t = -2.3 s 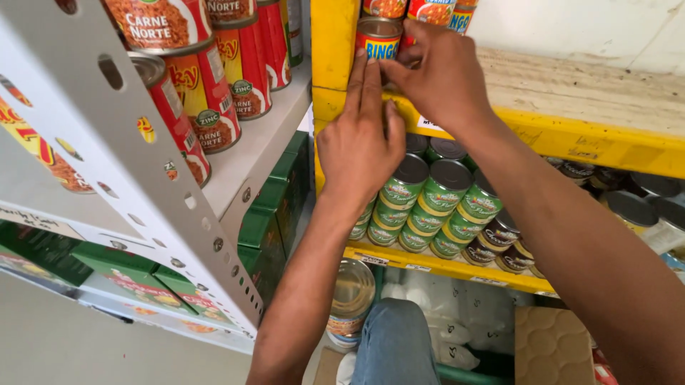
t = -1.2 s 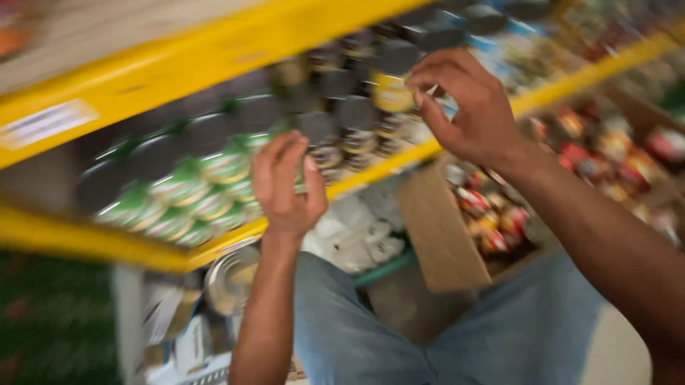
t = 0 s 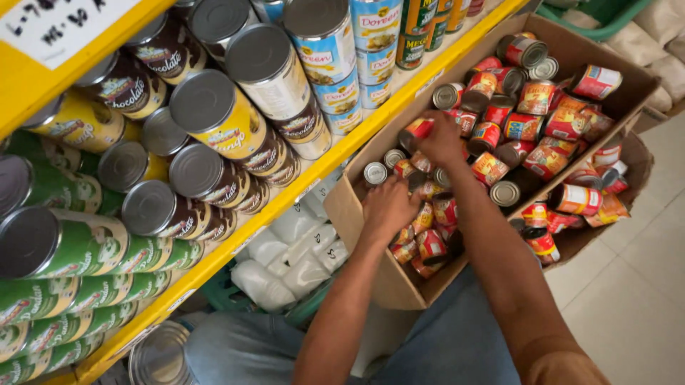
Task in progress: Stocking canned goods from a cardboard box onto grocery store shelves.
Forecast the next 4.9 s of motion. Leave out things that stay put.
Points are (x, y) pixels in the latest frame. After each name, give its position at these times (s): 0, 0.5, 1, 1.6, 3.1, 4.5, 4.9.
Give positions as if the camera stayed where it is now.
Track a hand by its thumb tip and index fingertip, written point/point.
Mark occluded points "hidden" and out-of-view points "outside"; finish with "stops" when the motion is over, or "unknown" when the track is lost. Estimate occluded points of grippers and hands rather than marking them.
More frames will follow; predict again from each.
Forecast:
orange Bingo can: hidden hidden hidden hidden hidden (372, 182) (425, 171)
red and yellow labeled can: (417, 132) (422, 127) (426, 130) (453, 131) stops
left hand: (418, 194)/(404, 188) (411, 183)/(401, 181) (410, 182)/(402, 178) (388, 183)/(388, 155) (407, 182)/(410, 169) (348, 166)/(367, 164) (394, 170)/(396, 156)
right hand: (411, 136)/(426, 113) (439, 117)/(427, 122) (451, 107)/(431, 118) (534, 108)/(526, 104) (474, 130)/(467, 140) (382, 186)/(377, 175) (448, 150)/(436, 165)

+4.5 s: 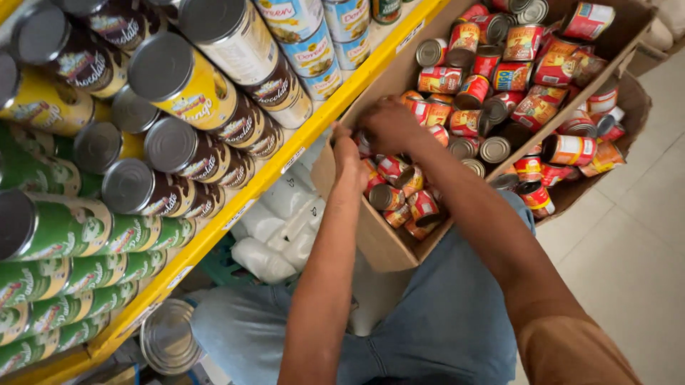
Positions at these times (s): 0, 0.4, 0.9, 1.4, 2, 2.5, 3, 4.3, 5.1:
orange Bingo can: (364, 141) (416, 124) (406, 133) (402, 125) (306, 150) outside outside hidden hidden
left hand: (338, 126)/(358, 124) (382, 124)/(385, 111) (383, 116)/(392, 128) (377, 116)/(383, 107) (309, 167)/(297, 139) outside outside outside (435, 149)/(439, 138)
right hand: (373, 145)/(368, 134) (437, 98)/(427, 117) (428, 109)/(427, 153) (428, 111)/(422, 149) (356, 134)/(359, 137) outside unknown

